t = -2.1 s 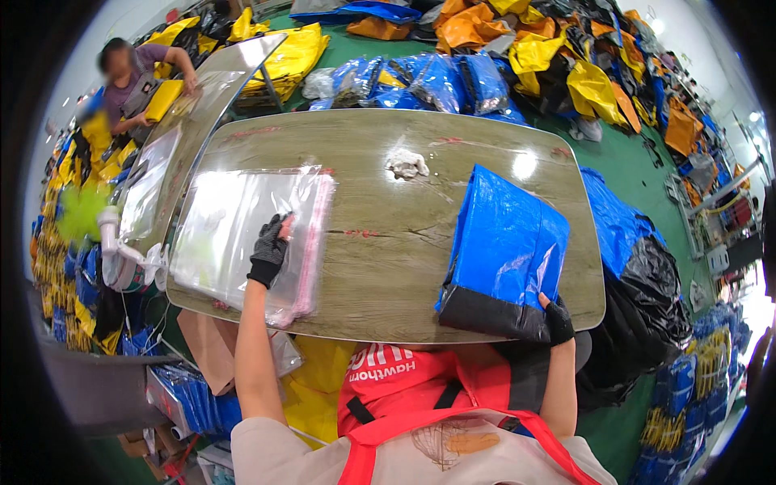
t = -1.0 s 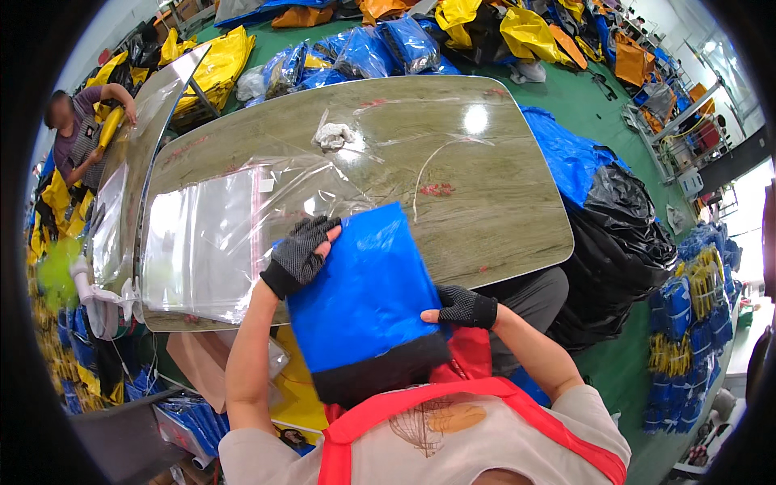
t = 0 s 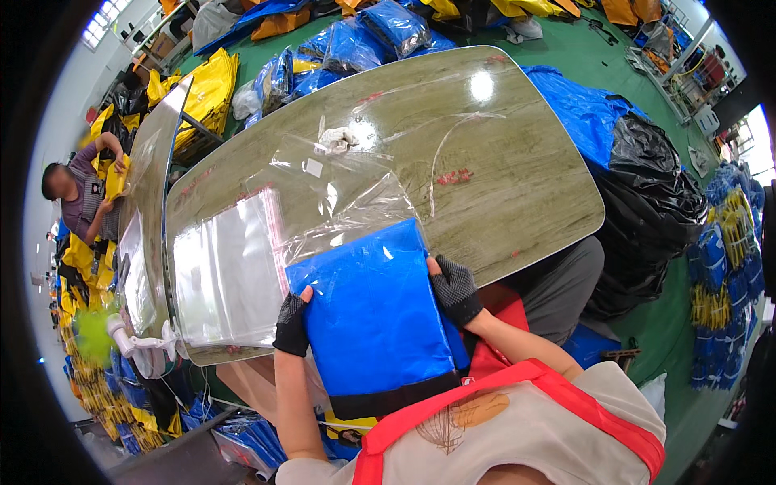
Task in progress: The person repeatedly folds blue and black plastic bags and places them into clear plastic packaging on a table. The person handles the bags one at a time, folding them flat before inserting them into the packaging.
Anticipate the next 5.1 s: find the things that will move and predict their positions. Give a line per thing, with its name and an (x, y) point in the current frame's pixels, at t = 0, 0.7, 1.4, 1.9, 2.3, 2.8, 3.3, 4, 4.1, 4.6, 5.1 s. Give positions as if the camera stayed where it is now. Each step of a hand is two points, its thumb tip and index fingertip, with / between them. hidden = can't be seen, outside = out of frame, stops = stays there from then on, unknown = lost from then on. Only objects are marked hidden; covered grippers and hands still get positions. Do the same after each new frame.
blue and black plastic bag: (376, 315) (416, 302) (422, 304) (401, 225) (444, 232) (459, 142) (490, 174) (460, 210) (460, 214) (483, 229) (597, 240)
clear plastic sleeve: (346, 206) (402, 193) (415, 246) (365, 206) (424, 229) (451, 126) (477, 169) (457, 216) (457, 220) (484, 224) (602, 230)
left hand: (308, 292)/(311, 280) (348, 265)/(365, 264) (366, 282)/(378, 276) (433, 312)/(429, 297) (461, 261)/(466, 199) (423, 215)/(393, 178) (453, 238)/(426, 187) (309, 207)/(331, 202) (308, 214)/(326, 214) (318, 236)/(330, 218) (164, 203)/(200, 170)
right hand: (429, 259)/(431, 273) (479, 253)/(470, 243) (472, 275)/(466, 255) (529, 300)/(537, 212) (498, 282)/(519, 233) (575, 234)/(579, 192) (498, 275)/(520, 203) (537, 173)/(518, 172) (538, 170)/(517, 168) (591, 169)/(555, 164) (753, 159)/(707, 135)

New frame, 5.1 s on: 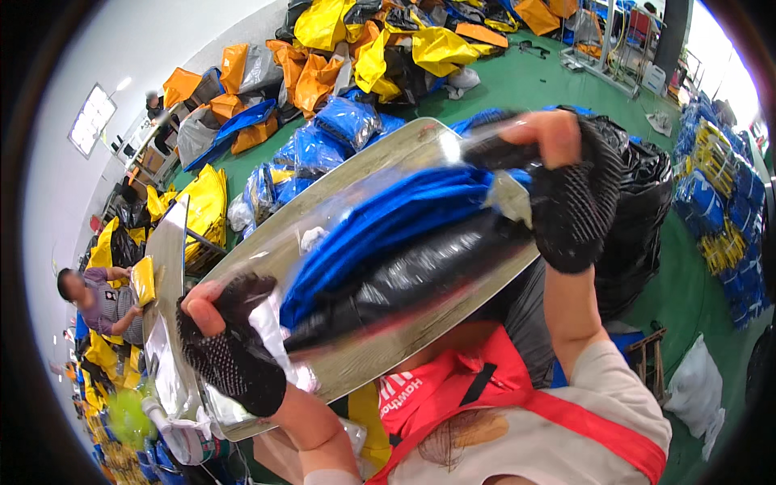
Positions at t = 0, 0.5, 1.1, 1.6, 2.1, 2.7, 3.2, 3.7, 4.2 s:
blue and black plastic bag: (400, 255) (432, 345) (431, 336) (430, 328) (424, 318) (439, 335) (357, 173) hidden hidden
clear plastic sleeve: (394, 249) (425, 328) (425, 321) (424, 318) (421, 311) (438, 332) (356, 171) hidden hidden
blue and black plastic bag: (612, 152) (612, 152) (612, 152) (612, 152) (612, 152) (612, 152) (575, 131) (601, 162) (434, 260)
thin adhesive backing strip: hidden hidden (369, 262) (511, 87) hidden hidden hidden hidden hidden
left hand: (207, 280)/(221, 267) (333, 238)/(340, 245) (349, 254)/(359, 255) (337, 264)/(350, 262) (332, 277)/(333, 266) (383, 287)/(377, 269) (284, 208)/(309, 209) (394, 181)/(402, 179) (302, 378)/(288, 370)
right hand: (534, 113)/(493, 132) (371, 296)/(387, 277) (358, 253)/(361, 249) (469, 100)/(480, 100) (432, 206)/(422, 214) (427, 288)/(416, 272) (547, 121)/(551, 126) (569, 373)/(559, 356) (476, 298)/(474, 265)

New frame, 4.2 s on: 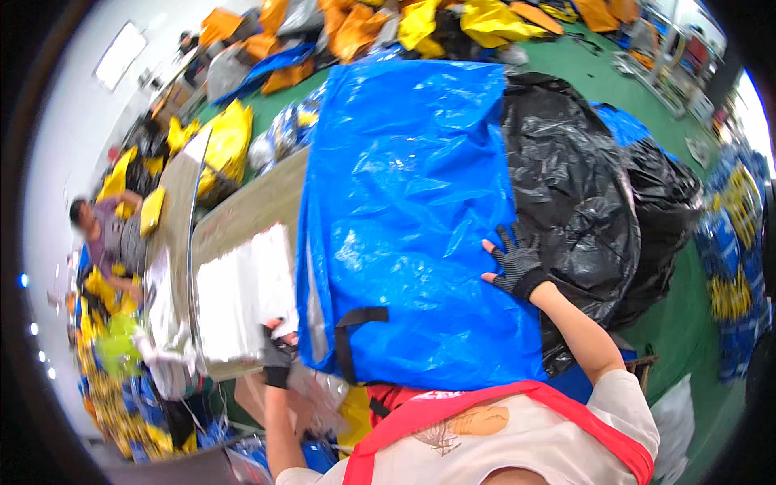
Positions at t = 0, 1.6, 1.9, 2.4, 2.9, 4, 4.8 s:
blue and black plastic bag: (455, 224) (423, 196) (430, 214) (409, 266) (415, 272) (452, 270) (433, 267)
left hand: (294, 326)/(282, 316) (269, 248)/(260, 250) (378, 241)/(364, 212) (333, 256)/(320, 216) (236, 307)/(224, 281) (449, 310)/(469, 292) (288, 309)/(261, 303)
right hand: (486, 275)/(491, 240) (566, 132)/(574, 114) (491, 90)/(502, 68) (577, 276)/(568, 268) (553, 267)/(542, 253) (508, 214)/(516, 207) (511, 208)/(521, 204)

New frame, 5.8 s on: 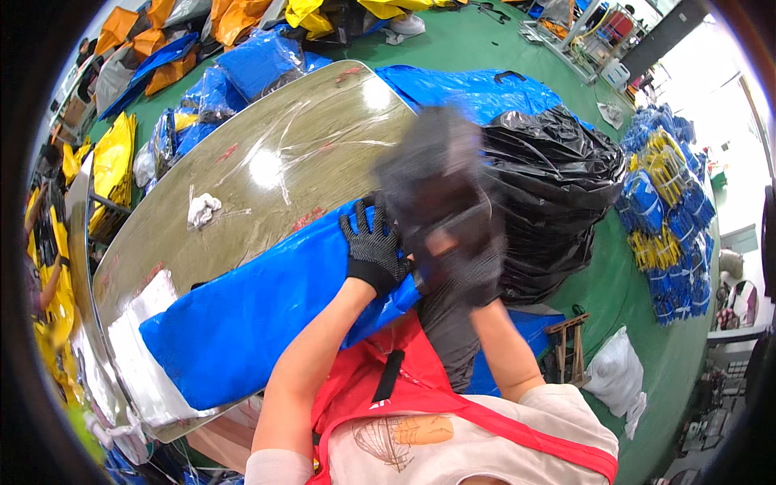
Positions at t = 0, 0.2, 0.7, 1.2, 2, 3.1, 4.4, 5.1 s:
blue and black plastic bag: (327, 285) (287, 308) (281, 303) (272, 309) (329, 282) (341, 253) (288, 366) (285, 368)
clear plastic sleeve: (139, 352) (139, 352) (139, 352) (139, 352) (139, 352) (139, 352) (167, 334) (201, 304)
left hand: (412, 253)/(400, 214) (326, 275)/(331, 250) (181, 346)/(187, 343) (159, 347)/(168, 319) (379, 240)/(357, 206) (215, 321)/(215, 318) (239, 349)/(238, 323) (244, 364)/(219, 341)
right hand: (439, 239)/(444, 220) (355, 310)/(336, 283) (294, 325)/(283, 270) (258, 306)/(253, 279) (335, 371)/(316, 356) (391, 260)/(386, 232) (327, 323)/(320, 301) (290, 296)/(303, 288)

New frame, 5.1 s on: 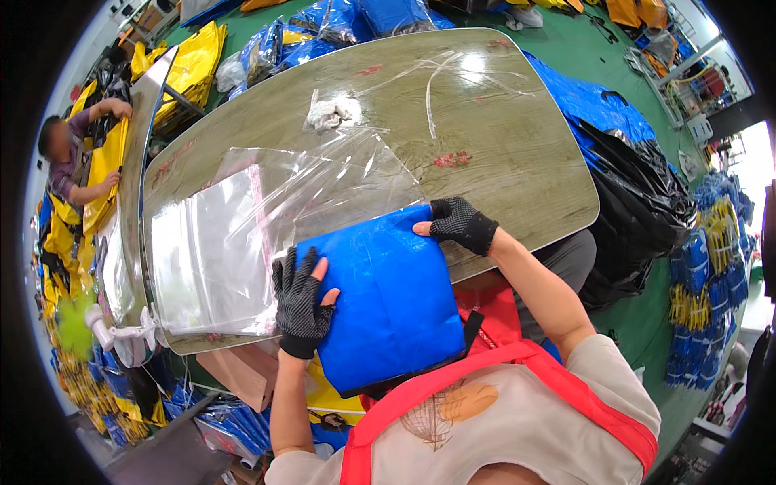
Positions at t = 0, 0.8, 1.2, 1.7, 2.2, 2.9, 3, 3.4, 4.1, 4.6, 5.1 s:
blue and black plastic bag: (382, 301) (429, 298) (419, 298) (419, 294) (415, 299) (423, 300) (431, 300) (417, 296) (443, 232) (522, 202) (509, 197)
clear plastic sleeve: (346, 200) (406, 200) (431, 199) (439, 209) (444, 232) (442, 275) (449, 275) (426, 290) (452, 228) (563, 234) (536, 223)
left hand: (332, 286)/(312, 254) (376, 309)/(365, 285) (385, 363)/(374, 310) (371, 314)/(369, 294) (381, 315)/(377, 279) (380, 281)/(379, 258) (393, 276)/(388, 253) (390, 385)/(375, 331) (445, 348)/(429, 337) (443, 252)/(388, 150) (349, 162)/(362, 140)
right hand: (414, 227)/(423, 224) (498, 282)/(494, 275) (487, 335)/(483, 287) (485, 315)/(479, 295) (488, 319)/(477, 287) (490, 308)/(479, 282) (505, 294)/(484, 271) (490, 368)/(489, 317) (530, 275)/(537, 248) (628, 215)/(627, 161) (596, 169)/(580, 157)

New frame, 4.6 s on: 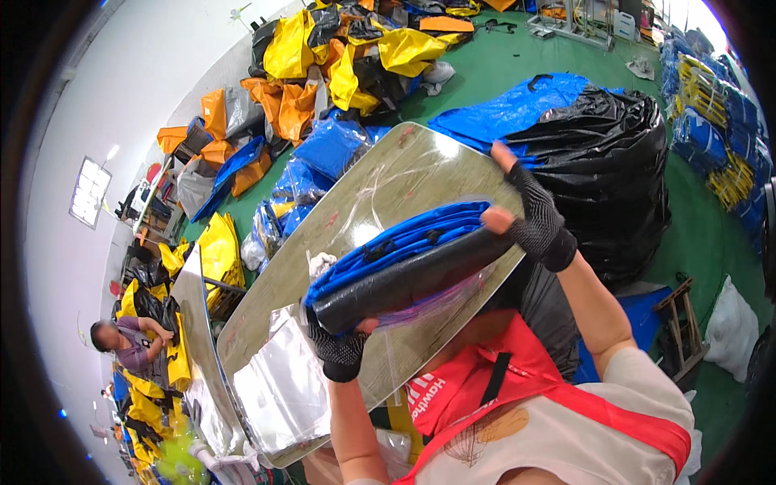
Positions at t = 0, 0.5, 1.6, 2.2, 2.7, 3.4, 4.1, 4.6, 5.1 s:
blue and black plastic bag: (406, 267) (402, 268) (451, 344) (448, 338) (443, 335) (450, 350) (339, 134) stops
clear plastic sleeve: (406, 276) (406, 277) (440, 326) (441, 326) (440, 328) (449, 346) (339, 134) stops
blue and black plastic bag: (558, 121) (558, 121) (558, 121) (558, 121) (558, 121) (558, 121) (535, 131) (493, 234) (448, 252)
thin adhesive backing strip: hidden hidden (400, 251) (376, 208) (446, 176) (446, 176) hidden hidden hidden
left hand: (382, 321)/(327, 281) (311, 296)/(322, 280) (344, 275)/(360, 275) (350, 282)/(364, 280) (340, 287)/(354, 286) (386, 322)/(378, 308) (325, 210)/(355, 212) (348, 258)/(351, 248) (296, 307)/(286, 297)
right hand: (474, 220)/(464, 178) (453, 203)/(446, 201) (395, 283)/(397, 273) (386, 198)/(392, 193) (435, 220)/(434, 231) (448, 287)/(442, 278) (613, 155)/(612, 152) (444, 373)/(415, 344) (505, 198)/(513, 190)

